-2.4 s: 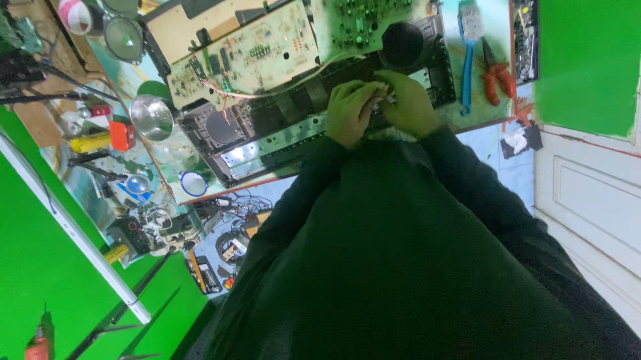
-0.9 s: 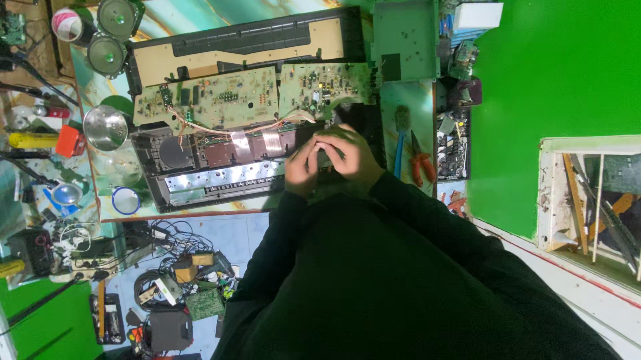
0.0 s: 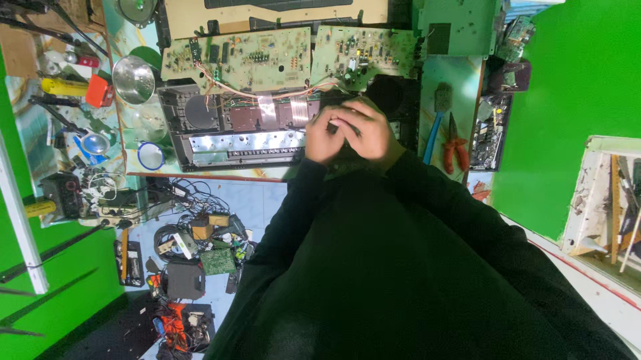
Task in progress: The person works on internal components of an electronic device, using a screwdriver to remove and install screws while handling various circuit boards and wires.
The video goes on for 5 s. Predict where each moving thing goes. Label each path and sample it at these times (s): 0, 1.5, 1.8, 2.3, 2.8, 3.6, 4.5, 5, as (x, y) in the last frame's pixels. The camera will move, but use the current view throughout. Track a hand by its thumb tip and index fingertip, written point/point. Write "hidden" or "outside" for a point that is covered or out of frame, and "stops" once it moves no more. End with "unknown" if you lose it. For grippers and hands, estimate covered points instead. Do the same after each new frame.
yellow-handled screwdriver: hidden hidden hidden (350, 107) (342, 111) (328, 117) (318, 154) (442, 192)
left hand: (342, 122)/(341, 111) (343, 121)/(339, 112) (343, 124)/(343, 114) (344, 121)/(342, 107) (344, 123)/(340, 109) (336, 128)/(344, 120) (310, 165)/(332, 187) (429, 198)/(435, 229)
right hand: (339, 123)/(333, 109) (336, 122)/(337, 111) (336, 121)/(331, 108) (355, 114)/(348, 103) (352, 131)/(349, 119) (343, 148)/(342, 143) (319, 225)/(324, 222) (422, 257)/(428, 251)

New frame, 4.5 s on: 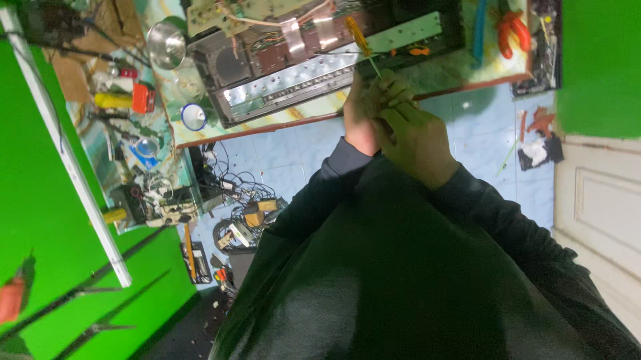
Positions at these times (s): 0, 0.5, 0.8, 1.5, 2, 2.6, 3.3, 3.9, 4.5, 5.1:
yellow-handled screwdriver: (366, 50) (521, 45) outside outside outside outside outside outside outside outside
left hand: (358, 69)/(386, 86) (504, 60)/(516, 97) outside outside outside outside outside outside outside outside
right hand: (378, 125)/(384, 119) (505, 132)/(511, 124) (632, 147)/(640, 134) outside outside outside outside outside outside outside

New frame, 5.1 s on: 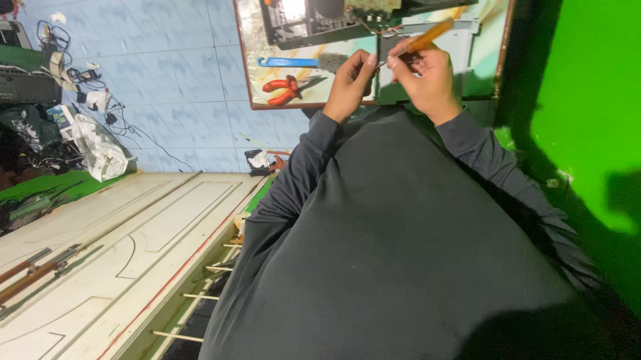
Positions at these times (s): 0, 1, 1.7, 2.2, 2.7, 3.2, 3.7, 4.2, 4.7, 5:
yellow-handled screwdriver: (413, 46) (443, 47) outside outside outside outside outside outside outside hidden
left hand: (374, 57)/(373, 71) (355, 63)/(364, 78) outside outside outside outside unknown
right hand: (394, 59)/(394, 54) (398, 59)/(393, 59) outside outside outside outside outside outside outside outside

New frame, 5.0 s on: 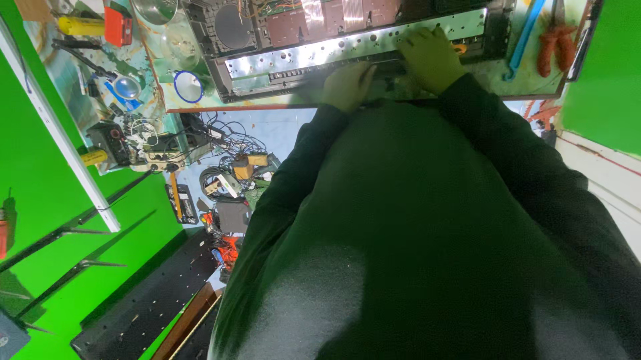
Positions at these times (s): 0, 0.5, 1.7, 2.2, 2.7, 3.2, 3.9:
yellow-handled screwdriver: hidden hidden (510, 46) (550, 17) (535, 14) (532, 5) outside
orange and black screwdriver: (447, 47) (442, 50) (525, 33) (564, 33) (565, 27) (549, 19) (569, 10)
left hand: (373, 69)/(368, 68) (368, 69)/(365, 67) (505, 76)/(512, 63) (564, 36)/(564, 20) (551, 36)/(542, 15) (543, 27)/(538, 15) (569, 10)/outside
right hand: (407, 59)/(403, 44) (404, 63)/(398, 52) (551, 35)/(535, 50) (607, 9)/outside (604, 7)/(612, 2) (583, 4)/outside outside

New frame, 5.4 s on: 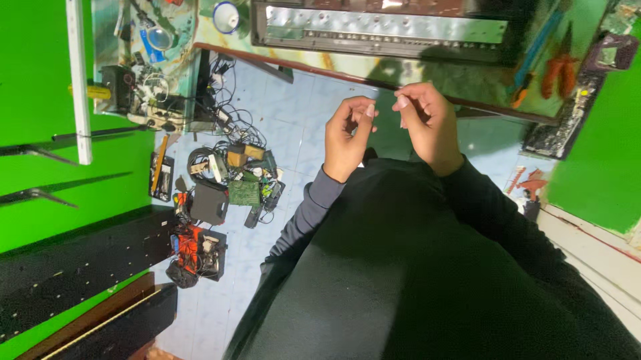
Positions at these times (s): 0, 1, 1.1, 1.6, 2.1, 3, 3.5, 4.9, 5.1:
long brown and green circuit board: (377, 17) (377, 17) (377, 17) (377, 17) (377, 17) outside outside outside (397, 7)
left hand: (372, 112)/(372, 108) (323, 5)/(324, 2) outside outside (351, 1)/outside outside outside outside outside
right hand: (403, 101)/(401, 96) outside outside outside outside outside outside outside outside

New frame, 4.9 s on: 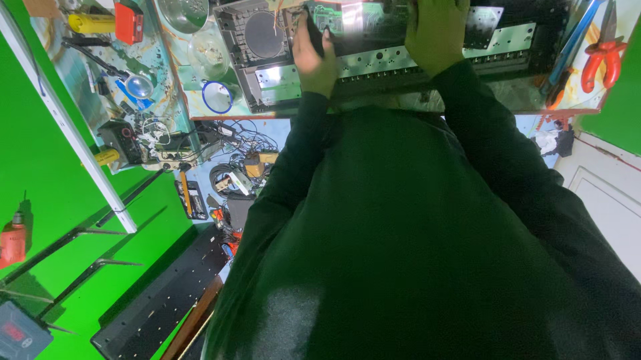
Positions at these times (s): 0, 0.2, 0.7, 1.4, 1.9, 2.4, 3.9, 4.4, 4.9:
long brown and green circuit board: (401, 25) (411, 29) (420, 25) (410, 19) (404, 23) (407, 14) (442, 28) (443, 27) (459, 16)
left hand: (325, 35)/(303, 13) (333, 37)/(313, 18) (363, 40)/(329, 14) (361, 47)/(346, 28) (359, 42)/(336, 14) (361, 48)/(360, 34) (384, 29)/(388, 3) (386, 23)/(386, 3) (397, 26)/(391, 19)
right hand: (415, 11)/outside (419, 20)/outside (429, 24)/outside (415, 39)/(421, 26) (429, 1)/outside (421, 26)/(425, 7) (500, 34)/(494, 29) (491, 34)/(490, 31) (469, 50)/(462, 49)

